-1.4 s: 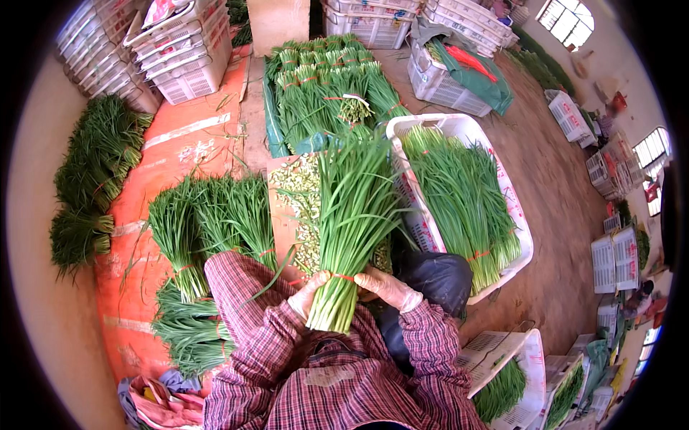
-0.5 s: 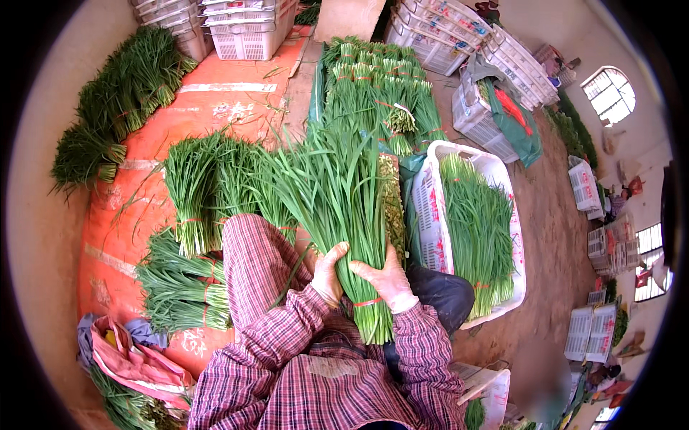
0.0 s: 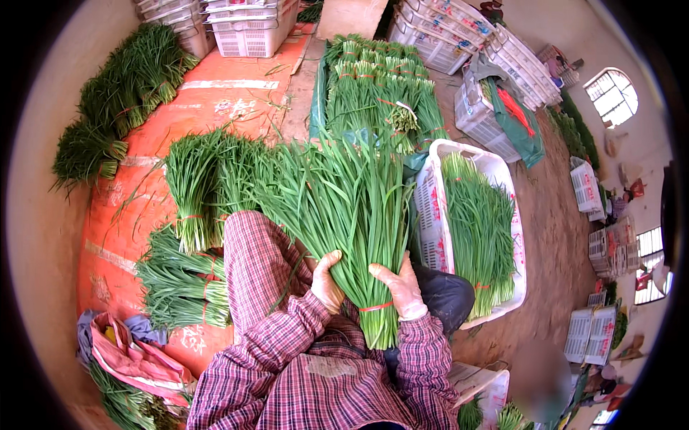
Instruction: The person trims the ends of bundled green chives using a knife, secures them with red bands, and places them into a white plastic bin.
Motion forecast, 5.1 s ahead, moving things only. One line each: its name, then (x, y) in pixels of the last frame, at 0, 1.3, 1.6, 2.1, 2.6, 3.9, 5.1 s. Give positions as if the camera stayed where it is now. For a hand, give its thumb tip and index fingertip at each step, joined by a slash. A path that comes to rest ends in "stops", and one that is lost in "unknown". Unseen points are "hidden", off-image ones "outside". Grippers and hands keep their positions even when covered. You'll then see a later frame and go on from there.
chive bundle with red band: (353, 234) (418, 195) (392, 189) (394, 186) (395, 214) (372, 184) (365, 169)
left hand: (338, 252)/(350, 243) (416, 200)/(424, 195) (389, 186)/(399, 182) (387, 189)/(398, 183) (337, 240)/(346, 233) (204, 235)/(177, 234) (260, 238)/(236, 230)
right hand: (373, 266)/(386, 242) (433, 266)/(470, 232) (414, 252)/(454, 216) (416, 256)/(453, 218) (425, 263)/(447, 216) (405, 238)/(430, 212) (326, 264)/(323, 254)

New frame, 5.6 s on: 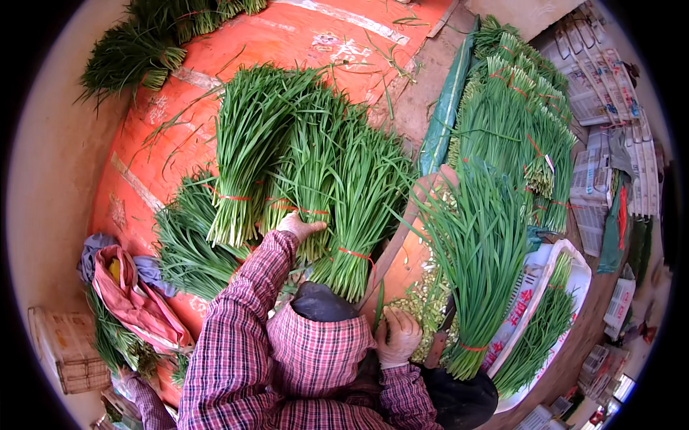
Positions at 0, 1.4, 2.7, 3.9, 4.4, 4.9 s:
chive bundle with red band: (306, 177) (411, 360) outside (357, 300) (356, 295) (356, 294)
knife with brown handle: (442, 331) (442, 331) (442, 331) (429, 346) (420, 356) (413, 351)
left hand: (325, 230)/(296, 212) (254, 401)/(264, 231) outside/(398, 390) (389, 322)/(424, 270) (397, 322)/(422, 267) (399, 314)/(409, 276)
right hand: (384, 321)/(388, 309) (407, 337)/(438, 371) outside/(410, 389) (405, 376)/(424, 363) (392, 373)/(418, 361) (389, 367)/(413, 354)

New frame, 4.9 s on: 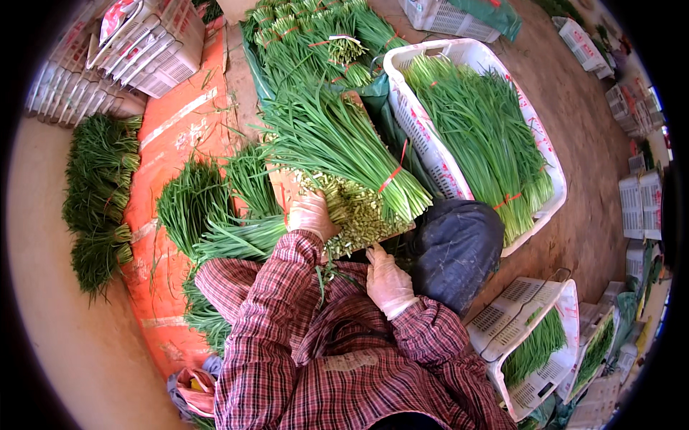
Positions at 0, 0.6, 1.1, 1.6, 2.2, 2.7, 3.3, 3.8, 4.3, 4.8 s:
chive bundle with red band: (264, 233) (261, 234) (264, 231) (266, 248) (294, 236) (319, 228) (391, 272) (338, 235) (348, 245) (339, 234)
knife with brown handle: (364, 239) (338, 219) (347, 221) (339, 212) hidden hidden hidden hidden hidden hidden
left hand: (338, 227)/(314, 198) (335, 226)/(313, 197) (329, 237)/(305, 187) (260, 243)/(234, 194) (169, 185)/(221, 125) (200, 129)/(219, 95) (359, 222)/(395, 149) (352, 180)/(303, 93) (377, 197)/(323, 101) (351, 178)/(309, 110)
right hand: (369, 269)/(378, 243) (355, 242)/(360, 232) (357, 243)/(362, 232) (335, 239)/(352, 221) (286, 240)/(318, 168) (324, 234)/(341, 167) (427, 194)/(389, 178) (463, 156)/(460, 122) (445, 97)/(457, 68) (451, 215)/(445, 218)

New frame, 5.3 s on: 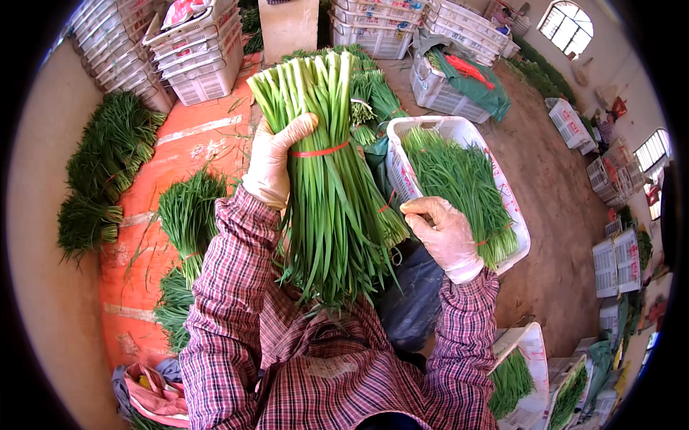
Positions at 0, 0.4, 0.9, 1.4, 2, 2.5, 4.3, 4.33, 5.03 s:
chive bundle with red band: (325, 185) (314, 178) (316, 184) (330, 200) (345, 190) (343, 201) (323, 197) (322, 198) (313, 195)
left hand: (310, 117)/(306, 98) (282, 105)/(288, 91) (295, 118)/(297, 102) (321, 142)/(316, 116) (344, 142)/(334, 112) (342, 154)/(330, 124) (274, 126)/(288, 114) (269, 125)/(284, 114) (237, 129)/(258, 120)
right hand: (409, 217)/(408, 206) (391, 222)/(391, 203) (357, 229)/(362, 218) (406, 157)/(391, 146) (285, 338)/(281, 320) (358, 178)/(366, 155) (384, 243)/(379, 232) (384, 247)/(380, 235) (375, 276)/(382, 268)

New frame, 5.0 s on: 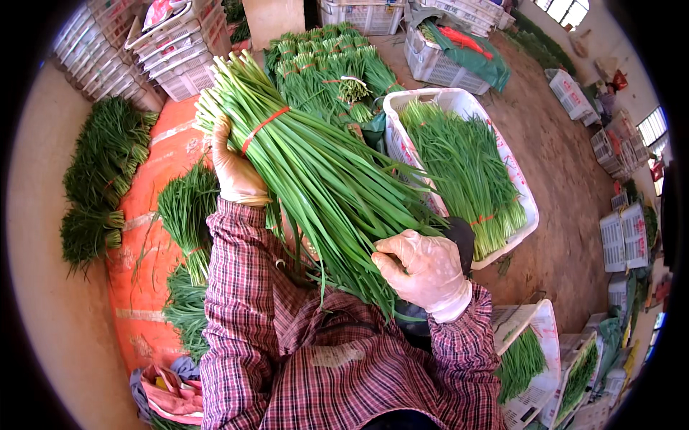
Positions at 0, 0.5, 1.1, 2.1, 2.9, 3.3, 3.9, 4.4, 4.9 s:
chive bundle with red band: (307, 177) (306, 182) (311, 188) (313, 194) (316, 199) (319, 201) (322, 201) (321, 202) (331, 203)
left hand: (220, 116)/(243, 105) (197, 141)/(220, 113) (260, 147)/(270, 116) (302, 164)/(289, 128) (319, 171)/(304, 139) (317, 170)/(303, 137) (319, 169)/(304, 137) (316, 171)/(304, 135) (331, 174)/(304, 131)
right hand: (378, 260)/(385, 251) (381, 335)/(384, 325) (347, 202)/(369, 136) (325, 145)/(322, 124) (318, 151)/(325, 132) (324, 149)/(330, 133) (318, 146)/(326, 136) (327, 151)/(315, 123) (328, 149)/(321, 117)

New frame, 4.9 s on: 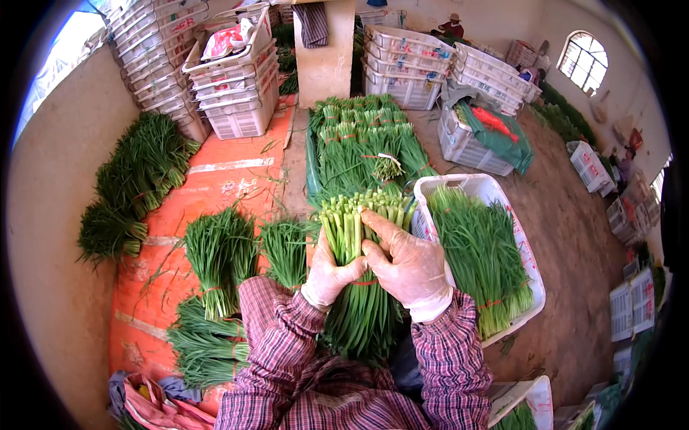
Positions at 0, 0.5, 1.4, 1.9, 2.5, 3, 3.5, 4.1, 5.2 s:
chive bundle with red band: (363, 287) (362, 286) (358, 284) (370, 278) (358, 272) (387, 231) (567, 222) (509, 217) (497, 218)
left hand: (366, 262)/(347, 216) (360, 263)/(349, 222) (360, 263)/(345, 223) (369, 264)/(354, 219) (352, 248)/(339, 210) (316, 217)/(321, 169) (333, 234)/(332, 215) (470, 213)/(470, 204) (466, 221)/(453, 221)
right hand: (369, 244)/(368, 217) (364, 248)/(366, 237) (364, 252)/(369, 232) (356, 283)/(398, 229) (336, 291)/(393, 229) (366, 270)/(421, 209) (562, 237)/(594, 202) (509, 228)/(527, 207) (488, 225)/(504, 211)

